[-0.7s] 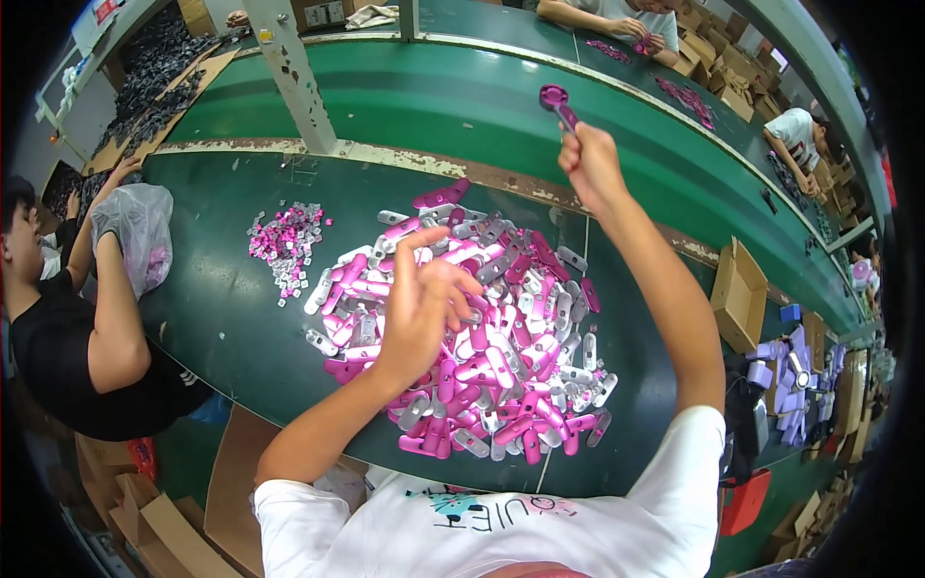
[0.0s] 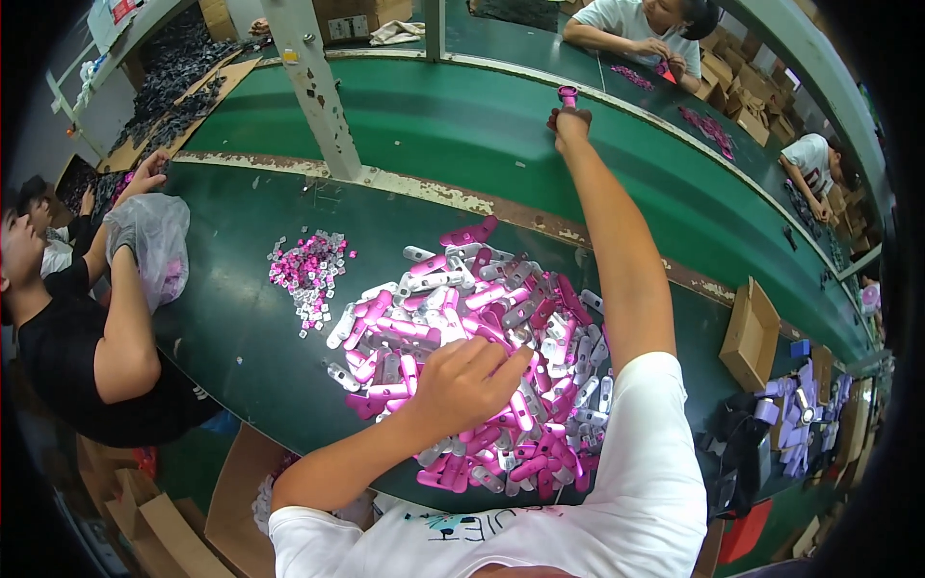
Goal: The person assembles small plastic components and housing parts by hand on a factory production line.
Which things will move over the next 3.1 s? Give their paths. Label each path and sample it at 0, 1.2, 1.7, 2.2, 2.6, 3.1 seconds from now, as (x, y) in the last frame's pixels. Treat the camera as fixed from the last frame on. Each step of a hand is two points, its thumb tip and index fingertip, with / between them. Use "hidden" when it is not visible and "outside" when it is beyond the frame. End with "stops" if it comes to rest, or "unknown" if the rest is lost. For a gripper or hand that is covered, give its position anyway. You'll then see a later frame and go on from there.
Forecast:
magenta plastic handle with round ring head: (568, 104) (544, 111) (548, 105) (535, 116) (536, 131) (541, 116)
right hand: (562, 106)/(560, 108) (544, 118)/(534, 117) (549, 108)/(538, 111) (545, 119)/(543, 120) (553, 141)/(553, 129) (550, 128)/(545, 127)

